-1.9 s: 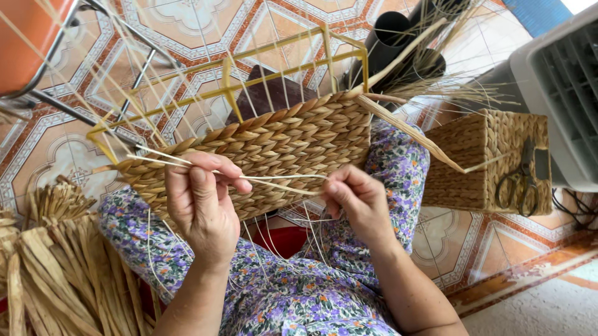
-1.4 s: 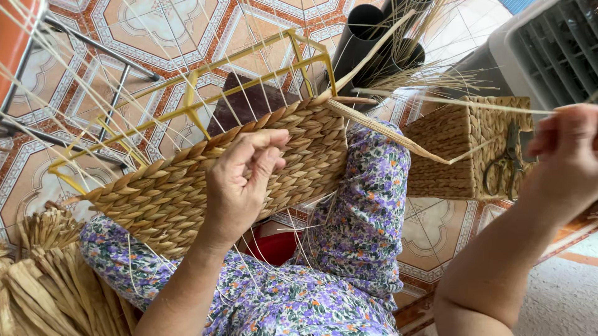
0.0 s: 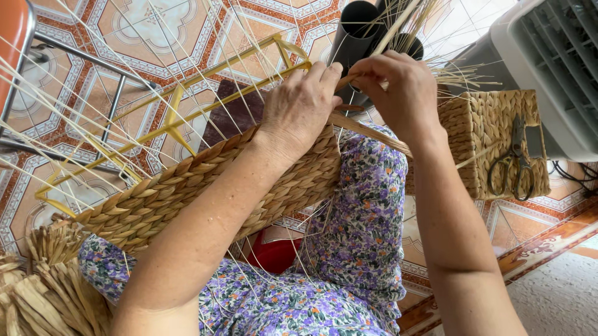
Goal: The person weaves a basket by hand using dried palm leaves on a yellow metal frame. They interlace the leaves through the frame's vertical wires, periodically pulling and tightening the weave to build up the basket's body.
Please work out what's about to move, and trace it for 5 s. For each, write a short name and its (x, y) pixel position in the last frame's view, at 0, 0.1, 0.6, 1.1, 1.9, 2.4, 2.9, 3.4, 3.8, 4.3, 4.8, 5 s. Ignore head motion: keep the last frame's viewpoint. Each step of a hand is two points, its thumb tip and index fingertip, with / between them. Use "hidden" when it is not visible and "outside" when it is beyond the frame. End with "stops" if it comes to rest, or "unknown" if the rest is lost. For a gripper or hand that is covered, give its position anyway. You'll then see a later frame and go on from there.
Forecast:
long bent dried leaf strip: (388, 140) (388, 140) (456, 105) (425, 110) (294, 99) (301, 118) (251, 197) (219, 198) (235, 189) (249, 215) (238, 238) (213, 229)
shorter dried leaf strip: (392, 33) (393, 38) (305, 38) (296, 166) (333, 203) (305, 165) (322, 172) (231, 44) (264, 60) (197, 154) hidden hidden
left hand: (336, 102)/(332, 74) (340, 95)/(332, 86) (325, 95)/(319, 83) (315, 95)/(305, 92) (318, 119)/(300, 115) (317, 141)/(303, 130) (240, 219)/(246, 234) (270, 158)/(281, 158) (307, 100)/(299, 93) (294, 118)/(283, 96) (322, 148)/(284, 135) (287, 132)/(272, 144)
right hand: (356, 78)/(356, 67) (359, 92)/(364, 77) (343, 99)/(343, 92) (324, 94)/(322, 84) (327, 105)/(328, 86) (323, 104)/(327, 83) (337, 100)/(324, 80) (315, 98)/(313, 92) (315, 94)/(314, 85) (303, 99)/(300, 95) (311, 87)/(311, 82) (303, 117)/(292, 100)

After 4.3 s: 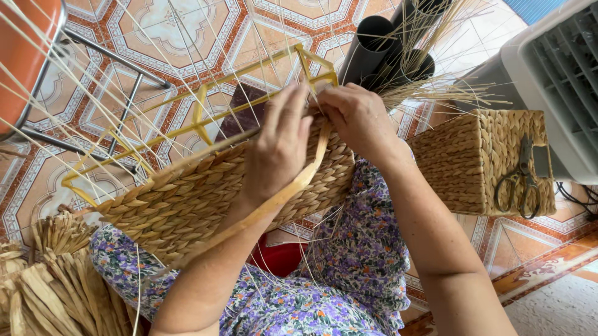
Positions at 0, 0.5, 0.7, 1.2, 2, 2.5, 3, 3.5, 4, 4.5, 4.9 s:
long bent dried leaf strip: (260, 213) (248, 235) (224, 224) (214, 167) (178, 138) (174, 173) (264, 128) (308, 54) (267, 136) (224, 129) (197, 138)
shorter dried leaf strip: (215, 149) hidden hidden hidden (284, 145) (261, 172) (233, 174) (202, 177) (228, 160) (252, 143) hidden
left hand: (314, 120)/(306, 97) (337, 152)/(301, 136) (305, 134)/(288, 144) (305, 102)/(311, 92) (261, 152)/(251, 145) (104, 202)/(71, 196) (263, 133)/(256, 118) (308, 107)/(304, 104) (260, 152)/(244, 136) (211, 138)/(196, 129) (274, 102)/(274, 73)
right hand: (322, 103)/(319, 99) (331, 92)/(332, 87) (322, 120)/(312, 102) (315, 100)/(319, 93) (312, 94)/(319, 88) (313, 89)/(318, 81) (302, 117)/(297, 104) (309, 100)/(308, 91) (298, 103)/(302, 94) (279, 123)/(278, 115) (293, 107)/(294, 98)

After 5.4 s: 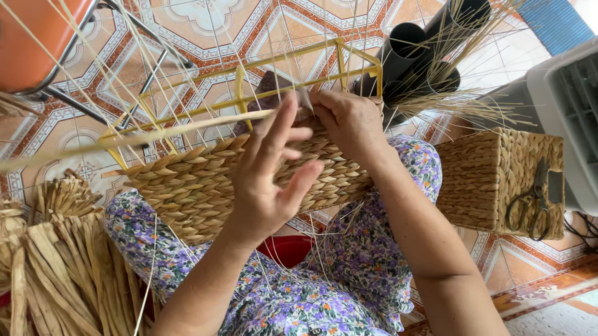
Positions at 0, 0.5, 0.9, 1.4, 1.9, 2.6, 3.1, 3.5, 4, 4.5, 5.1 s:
woven basket on yellow metal frame: (256, 144) (259, 144) (258, 142) (259, 141) (259, 139) (262, 140) (262, 140) (265, 138) (263, 141) (269, 140) (274, 144)
long bent dried leaf strip: (178, 131) (224, 164) (278, 99) (285, 82) (199, 226) (272, 43) (161, 129) (188, 157) (266, 91) (172, 198) (261, 145)
shorter dried leaf strip: hidden hidden hidden (184, 231) hidden hidden hidden hidden hidden (227, 115) (266, 115)
left hand: (320, 162)/(289, 109) (284, 145)/(288, 121) (306, 146)/(288, 131) (327, 132)/(327, 128) (283, 156)/(277, 114) (289, 112)/(282, 112) (276, 141)/(269, 115) (266, 151)/(260, 127) (275, 127)/(257, 119) (276, 131)/(270, 119) (210, 157)/(206, 142)
right hand: (318, 106)/(312, 97) (329, 99)/(334, 93) (311, 114)/(310, 103) (313, 104)/(312, 96) (307, 101)/(309, 92) (302, 105)/(301, 96) (296, 119)/(288, 108) (297, 102)/(304, 93) (284, 110)/(285, 102) (284, 113)/(283, 109) (307, 111)/(303, 94)

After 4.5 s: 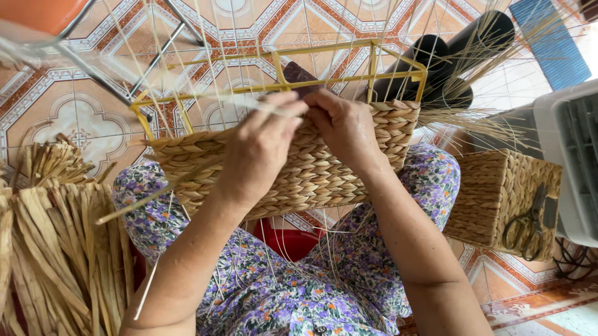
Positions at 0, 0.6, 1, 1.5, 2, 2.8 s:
woven basket on yellow metal frame: (285, 135) (291, 139) (300, 130) stops
long bent dried leaf strip: (178, 182) (275, 140) (264, 148) stops
shorter dried leaf strip: (252, 105) (290, 109) stops
long wide pale dried leaf: (4, 257) (4, 257) (4, 257) outside outside (117, 246)
left hand: (305, 126)/(301, 114) (232, 144)/(230, 129) (3, 232)/outside (38, 272)/(11, 280) outside/(4, 252) (170, 246)/(161, 220)
right hand: (310, 109)/(310, 106) (335, 110)/(334, 94) unknown

